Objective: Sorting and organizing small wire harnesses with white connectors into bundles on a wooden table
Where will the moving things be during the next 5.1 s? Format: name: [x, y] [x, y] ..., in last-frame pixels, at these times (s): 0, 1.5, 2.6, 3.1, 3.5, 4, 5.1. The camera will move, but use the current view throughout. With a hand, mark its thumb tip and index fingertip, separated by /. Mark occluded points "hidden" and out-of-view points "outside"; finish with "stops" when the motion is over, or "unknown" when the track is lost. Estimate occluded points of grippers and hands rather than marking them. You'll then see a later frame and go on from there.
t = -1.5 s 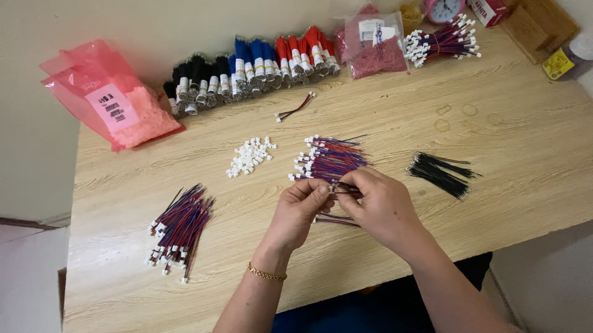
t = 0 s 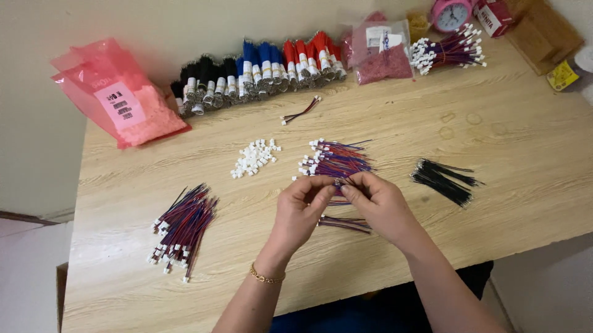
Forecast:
small bunch of black wires: [358, 189] [357, 191] [352, 193] [382, 184] [369, 189] [371, 189] [359, 195]
wire harness with white connector: [334, 186] [339, 190] [341, 192] [349, 224] [345, 224] [345, 224] hidden
wire harness with white connector: hidden hidden hidden hidden hidden [323, 195] [335, 195]
left hand: [332, 188]/[333, 181] [328, 189]/[333, 184] [331, 196]/[335, 192] [330, 224]/[335, 222] [310, 197]/[311, 190] [307, 197]/[309, 190] [325, 193]/[330, 187]
right hand: [345, 188]/[342, 185] [344, 194]/[347, 193] [339, 195]/[344, 190] [369, 182]/[367, 177] [356, 187]/[354, 185] [358, 186]/[357, 185] [344, 193]/[342, 190]

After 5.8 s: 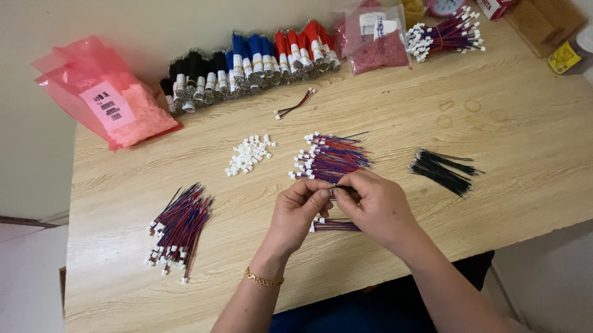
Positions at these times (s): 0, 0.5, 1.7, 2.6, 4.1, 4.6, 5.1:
small bunch of black wires: [348, 190] [372, 174] [362, 188] [360, 187] [351, 187] [397, 200] [389, 192]
wire harness with white connector: [335, 191] [344, 220] hidden hidden hidden hidden hidden
wire harness with white connector: hidden hidden [328, 191] [337, 186] [337, 187] [346, 219] hidden
left hand: [327, 192]/[329, 187] [318, 214]/[315, 206] [316, 189]/[313, 185] [333, 187]/[335, 179] [325, 187]/[331, 185] [320, 221]/[321, 217] [336, 204]/[339, 199]
right hand: [336, 192]/[337, 187] [363, 171]/[361, 173] [350, 188]/[347, 181] [348, 189]/[346, 182] [342, 191]/[341, 188] [380, 198]/[393, 216] [380, 197]/[390, 204]

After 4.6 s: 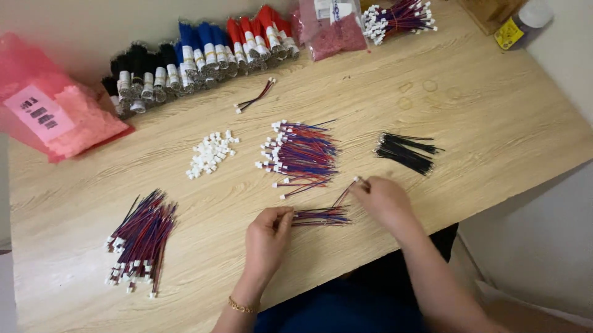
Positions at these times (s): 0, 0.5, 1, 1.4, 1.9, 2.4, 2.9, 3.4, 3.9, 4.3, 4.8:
small bunch of black wires: [365, 186] [357, 179] [390, 182] [372, 162] [339, 183] [328, 187] [330, 184] [324, 187] [322, 184] [318, 189] hidden
wire harness with white connector: [344, 194] [344, 194] [351, 190] [346, 197] [320, 200] [307, 193] [308, 188] [305, 189] [308, 186] [305, 188] [320, 212]
wire harness with white connector: hidden hidden hidden [345, 238] [345, 238] [345, 238] [345, 238] [345, 238] [345, 238] [345, 238] [335, 227]
left hand: [290, 216]/[291, 212] [305, 198]/[307, 192] [356, 169]/[352, 177] [331, 179]/[337, 173] [307, 189]/[308, 183] [299, 188]/[301, 190] [292, 184]/[296, 176] [292, 186]/[296, 176] [296, 188]/[297, 177] [298, 187]/[298, 181] [297, 216]/[298, 211]
right hand: [348, 186]/[362, 203] [348, 185]/[359, 191] [375, 182]/[376, 180] [372, 165]/[365, 158] [322, 185]/[319, 181] [311, 190]/[308, 186] [314, 188]/[315, 186] [307, 191]/[310, 191] [313, 187]/[317, 187] [308, 191]/[310, 189] [330, 236]/[337, 224]

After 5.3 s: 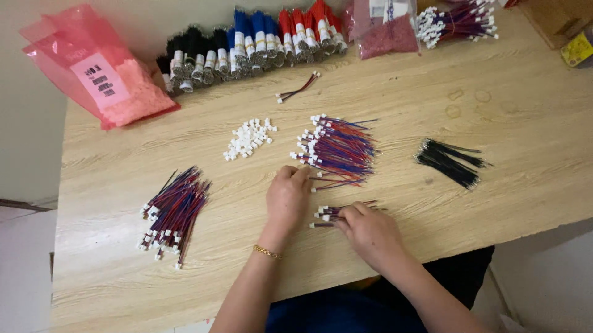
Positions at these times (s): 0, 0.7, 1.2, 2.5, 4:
left hand: [308, 181]/[309, 172] [335, 187]/[337, 179] [332, 187]/[334, 175] [324, 186]/[323, 176] [318, 175]/[318, 170]
right hand: [339, 220]/[341, 217] [341, 193]/[336, 192] [348, 186]/[348, 181] [342, 185]/[347, 185] [348, 182]/[347, 179]

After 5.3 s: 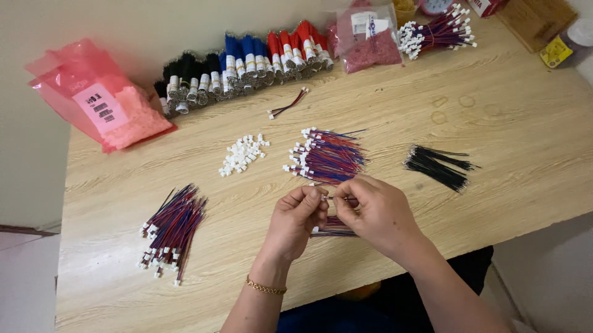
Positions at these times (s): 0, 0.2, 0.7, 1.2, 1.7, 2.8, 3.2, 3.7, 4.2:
thicker bunch of black wires: [446, 158] [446, 158] [446, 158] [446, 158] [446, 158] [439, 140] [431, 130] [360, 172] [356, 182]
wire harness with white connector: [331, 198] [331, 199] [334, 201] [341, 204] [337, 207] [344, 220] [344, 220] hidden hidden
left hand: [317, 189]/[325, 194] [316, 190]/[326, 195] [321, 193]/[327, 196] [328, 196]/[334, 199] [332, 202]/[338, 207] [332, 229]/[328, 218] [316, 213]/[309, 200] [307, 195]/[301, 187] [315, 194]/[312, 188]
right hand: [336, 199]/[339, 200] [337, 200]/[339, 200] [339, 200]/[343, 200] [348, 206]/[353, 207] [343, 209]/[341, 209] [436, 144]/[441, 142] [437, 137]/[432, 128] [353, 174]/[352, 187] [340, 184]/[339, 182]

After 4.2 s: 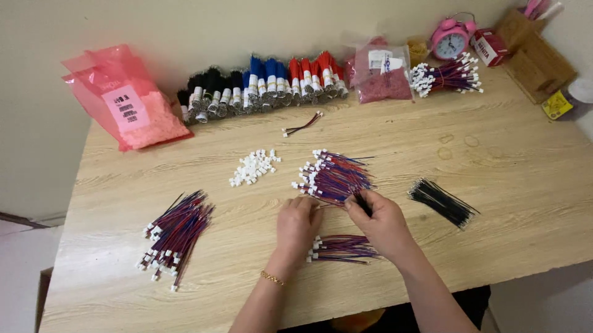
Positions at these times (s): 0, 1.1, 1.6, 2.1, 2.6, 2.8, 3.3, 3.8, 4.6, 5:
thicker bunch of black wires: [363, 203] [349, 202] [362, 193] [356, 196] [354, 193] [350, 196] [344, 204] [376, 189] [348, 200] [350, 199]
wire harness with white connector: [332, 206] [335, 200] [339, 201] [335, 198] [336, 198] [334, 198] [331, 208] [340, 232] hidden hidden
left hand: [320, 212]/[318, 205] [334, 197]/[335, 193] [326, 193]/[330, 190] [322, 194]/[329, 187] [324, 195]/[327, 188] [323, 196]/[326, 188] [323, 208]/[324, 200] [311, 199]/[311, 192] [326, 199]/[327, 191] [331, 199]/[331, 191]
right hand: [347, 204]/[346, 201] [337, 203]/[335, 201] [346, 193]/[350, 188] [342, 196]/[345, 194] [342, 196]/[346, 192] [340, 199]/[344, 196] [335, 204]/[337, 204] [373, 190]/[368, 195] [338, 201]/[334, 199] [341, 202]/[338, 203]

